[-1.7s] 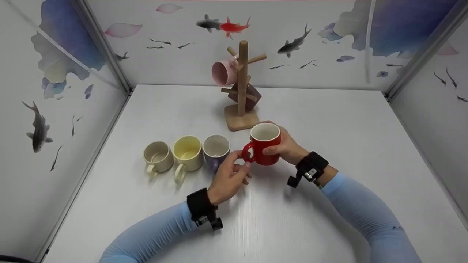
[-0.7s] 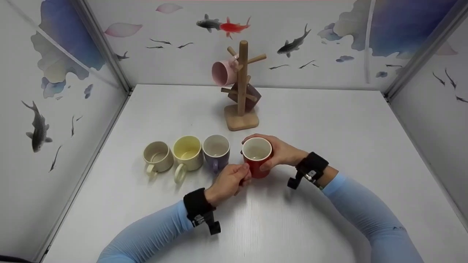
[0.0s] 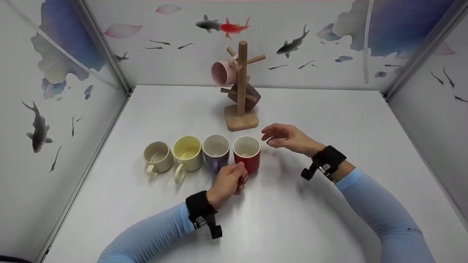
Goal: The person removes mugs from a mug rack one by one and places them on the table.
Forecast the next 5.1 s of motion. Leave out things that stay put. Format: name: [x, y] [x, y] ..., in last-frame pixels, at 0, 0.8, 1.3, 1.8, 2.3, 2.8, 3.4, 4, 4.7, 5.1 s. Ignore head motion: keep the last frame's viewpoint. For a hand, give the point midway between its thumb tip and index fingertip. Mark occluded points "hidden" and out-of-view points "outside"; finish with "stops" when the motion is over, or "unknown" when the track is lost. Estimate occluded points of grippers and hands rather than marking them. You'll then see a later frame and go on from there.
left hand: [248, 170] [249, 172] [252, 174] [257, 178] [252, 180] [253, 176] [249, 171] [238, 113] [237, 72] [244, 70]
right hand: [268, 139] [281, 139] [289, 138] [287, 141] [286, 143] [285, 144] [287, 138] [284, 114] [272, 69] [261, 60]

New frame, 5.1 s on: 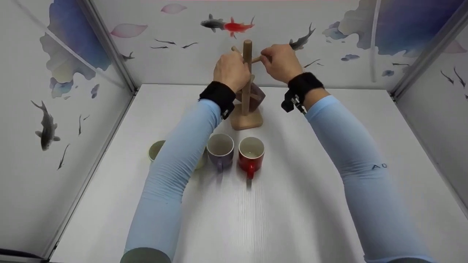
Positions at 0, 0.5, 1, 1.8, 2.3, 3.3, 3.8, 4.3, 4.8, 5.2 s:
pink mug: hidden hidden hidden [253, 72] [256, 71] hidden hidden [261, 76] [269, 77] [271, 78]
dark mauve mug: [252, 96] [252, 96] [252, 96] [259, 98] [261, 99] [263, 107] [258, 111] [264, 106] stops
left hand: [249, 69] [250, 71] [252, 72] [250, 69] [248, 66] [246, 64] [244, 60] [241, 60] [262, 64] [268, 65]
right hand: [266, 59] [263, 62] [263, 62] [266, 66] [267, 69] [248, 68] [255, 76] [270, 64] [269, 55] [269, 59]

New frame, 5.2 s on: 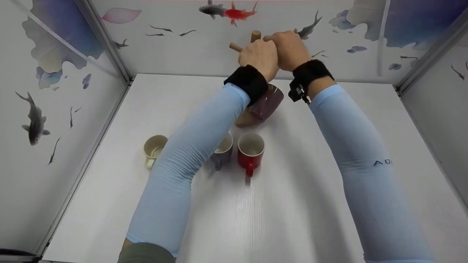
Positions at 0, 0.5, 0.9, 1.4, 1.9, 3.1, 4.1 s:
wooden mug rack: [249, 82] [249, 81] [252, 81] [255, 81] [255, 80] [256, 78] [256, 75]
left hand: [271, 57] [273, 60] [269, 58] [267, 62] [262, 57] [249, 75] [226, 119]
right hand: [272, 51] [278, 53] [276, 51] [281, 54] [284, 56] [288, 51] [279, 60]

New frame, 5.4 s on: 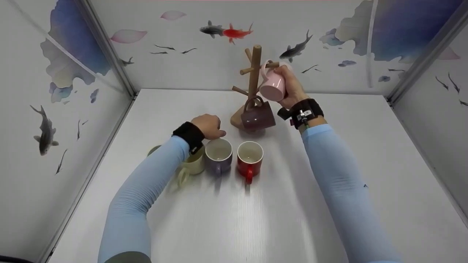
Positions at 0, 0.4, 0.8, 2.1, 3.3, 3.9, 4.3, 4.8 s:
pink mug: [273, 84] [279, 83] [286, 80] [293, 85] [275, 104] [270, 113] [271, 121] [274, 124]
left hand: [225, 135] [225, 134] [227, 133] [231, 127] [260, 112] [263, 121] [267, 129] [271, 133]
right hand: [275, 72] [280, 71] [286, 71] [294, 78] [273, 97] [269, 108] [269, 117] [279, 127]

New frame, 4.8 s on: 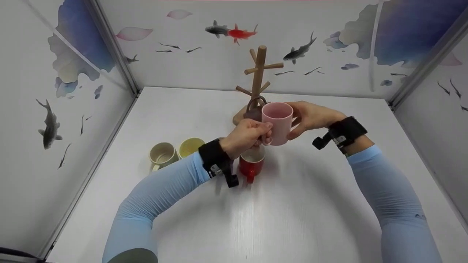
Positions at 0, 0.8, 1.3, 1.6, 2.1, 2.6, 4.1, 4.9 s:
pink mug: [277, 123] [285, 132] [293, 143] [294, 149] [290, 156] [284, 161] stops
left hand: [274, 133] [288, 149] [297, 164] [300, 172] [296, 178] [292, 182] [289, 183] [282, 185]
right hand: [282, 127] [303, 128] [304, 128] [304, 131] [303, 132] [302, 133] [300, 137] [296, 135]

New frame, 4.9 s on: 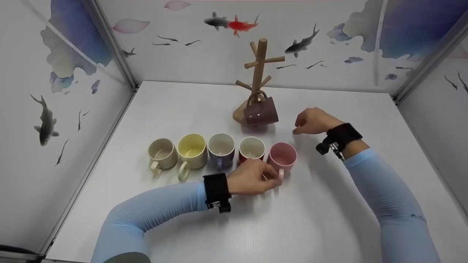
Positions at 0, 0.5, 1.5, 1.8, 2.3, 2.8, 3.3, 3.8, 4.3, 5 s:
dark mauve mug: [261, 112] [261, 112] [260, 112] [260, 112] [264, 111] [274, 106] [278, 103] [281, 100] [283, 102] [281, 111]
left hand: [282, 182] [276, 173] [279, 168] [278, 169] [278, 168] [282, 170] [279, 167] [275, 162] [272, 139] [260, 112]
right hand: [298, 131] [292, 128] [274, 111] [271, 112] [273, 112] [279, 103] [279, 97] [279, 94] [282, 96] [281, 105]

